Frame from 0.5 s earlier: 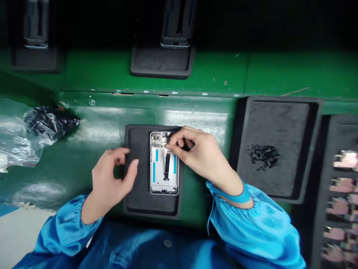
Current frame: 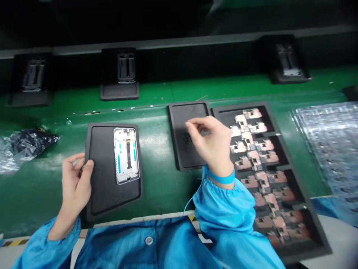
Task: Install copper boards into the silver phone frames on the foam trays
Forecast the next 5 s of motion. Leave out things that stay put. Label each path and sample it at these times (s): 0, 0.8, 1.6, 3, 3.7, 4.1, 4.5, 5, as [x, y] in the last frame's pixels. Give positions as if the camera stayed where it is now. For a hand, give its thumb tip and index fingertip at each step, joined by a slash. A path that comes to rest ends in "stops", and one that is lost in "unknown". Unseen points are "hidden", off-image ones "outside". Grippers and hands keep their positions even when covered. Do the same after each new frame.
black foam tray: [114, 170] [185, 66] [204, 74] stops
silver phone frame: [126, 155] [198, 54] [210, 67] stops
black foam tray: [119, 74] [119, 74] [120, 73] [121, 152] stops
silver phone frame: [126, 67] [126, 67] [127, 62] [126, 140] stops
copper circuit board: hidden hidden hidden [249, 124] [141, 161] [136, 160] [137, 163] [138, 166]
left hand: [92, 161]/[85, 156] [170, 51]/[164, 48] [104, 67]/[103, 71] [243, 132]/[239, 127] [146, 163]/[139, 150] [140, 163]/[139, 157] [141, 164]/[142, 159] [140, 168]/[142, 164]
right hand: [188, 124]/[186, 126] [183, 132]/[180, 133] [184, 131]/[181, 132] unknown

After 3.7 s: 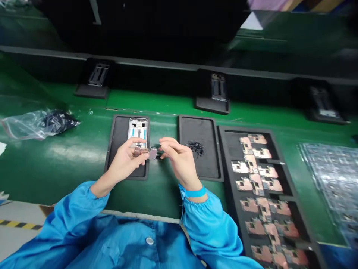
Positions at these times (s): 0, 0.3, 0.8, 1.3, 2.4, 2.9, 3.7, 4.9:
copper circuit board: [147, 153] [142, 152] [144, 154] [144, 156] [145, 159] [146, 160] [144, 160] [146, 156]
left hand: [151, 155]/[147, 144] [146, 154]/[146, 150] [147, 156]/[148, 152] [145, 158]/[148, 154] [147, 162]/[151, 158] [147, 163]/[152, 158] [146, 161]/[150, 160] [144, 152]/[148, 145]
right hand: [162, 145]/[160, 147] [153, 148]/[151, 148] [154, 150]/[152, 149] [155, 152]/[152, 147] [157, 157]/[154, 151] [157, 160]/[155, 152] [157, 158]/[154, 152] [138, 164]/[140, 155]

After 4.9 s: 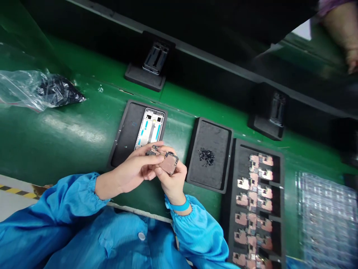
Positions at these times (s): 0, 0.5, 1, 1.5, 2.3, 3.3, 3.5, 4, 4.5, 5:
silver phone frame: [150, 132] [150, 132] [150, 132] [151, 128] [152, 125] [152, 126] [152, 127] [153, 127] [153, 128] [154, 123]
copper circuit board: [164, 159] [186, 137] [161, 111] [161, 113] [154, 117] [154, 118] [155, 118] [156, 119] [155, 119] [157, 116]
left hand: [166, 156]/[165, 145] [154, 131]/[156, 128] [149, 131]/[153, 128] [151, 131]/[159, 129] [156, 148]/[156, 155] [156, 146]/[157, 151] [156, 145]/[158, 151] [155, 145]/[158, 151] [156, 148]/[159, 150] [149, 119]/[155, 114]
right hand: [154, 166]/[156, 156] [175, 143]/[180, 133] [162, 117]/[165, 109] [161, 118]/[163, 110] [154, 123]/[154, 116] [155, 124]/[155, 115] [155, 123]/[158, 119] [154, 121]/[166, 125] [154, 121]/[166, 126] [159, 123]/[166, 124]

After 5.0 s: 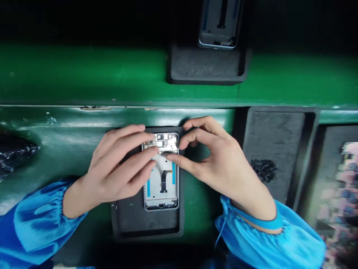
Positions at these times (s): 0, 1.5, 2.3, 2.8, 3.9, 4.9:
black foam tray: [147, 184] [147, 184] [147, 184] [147, 184] [147, 184] [141, 43]
silver phone frame: [161, 171] [161, 171] [161, 171] [161, 171] [159, 170] [157, 6]
copper circuit board: [162, 143] [161, 143] [161, 142] [160, 142] [158, 141] outside
left hand: [149, 159]/[157, 151] [150, 151]/[158, 141] [150, 149]/[155, 131] [148, 144]/[150, 128] [110, 177]/[106, 163] outside
right hand: [168, 155]/[181, 149] [170, 149]/[181, 146] [172, 149]/[182, 146] [168, 148]/[180, 145] [165, 147]/[180, 145] [316, 248]/[293, 230]

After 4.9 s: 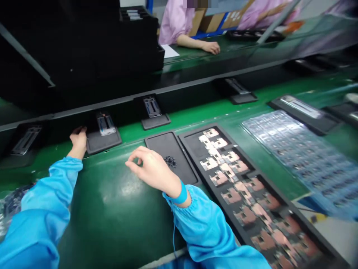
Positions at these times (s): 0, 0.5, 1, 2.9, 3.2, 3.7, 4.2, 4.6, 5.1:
black foam tray: [102, 132] [124, 127] stops
silver phone frame: [106, 123] [125, 123] stops
black foam tray: [152, 111] [153, 110] [142, 113] [120, 194] stops
silver phone frame: [152, 107] [154, 106] [147, 108] [123, 184] stops
copper circuit board: [103, 115] [122, 117] stops
copper circuit board: hidden hidden hidden [195, 131] [132, 170] [118, 194] [116, 196] [114, 200] [113, 203]
left hand: [89, 122]/[88, 122] [145, 119]/[141, 121] [131, 117]/[124, 111] [197, 129]/[193, 125] [142, 175]/[134, 156] [119, 192]/[121, 191] [119, 194]/[122, 188] [119, 197]/[120, 189] [116, 199]/[117, 192]
right hand: [127, 162]/[131, 163] [170, 155]/[167, 155] [161, 159]/[158, 161] [156, 156]/[156, 156] [151, 162]/[153, 162] [122, 184]/[124, 185] [122, 186]/[121, 186] [121, 188]/[119, 189] [122, 189]/[120, 190]

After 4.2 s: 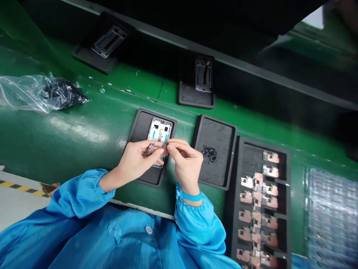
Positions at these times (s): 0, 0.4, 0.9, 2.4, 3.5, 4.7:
copper circuit board: [157, 149] [156, 153] [157, 155] [163, 153] [174, 114] [163, 125]
left hand: [165, 151]/[165, 147] [163, 153]/[167, 147] [161, 154]/[169, 150] [166, 150]/[163, 133] [166, 143]/[169, 144] [165, 154]/[166, 157]
right hand: [167, 145]/[168, 145] [169, 146]/[169, 147] [170, 149]/[171, 149] [154, 161]/[154, 147] [173, 122]/[176, 113] [164, 129]/[164, 122]

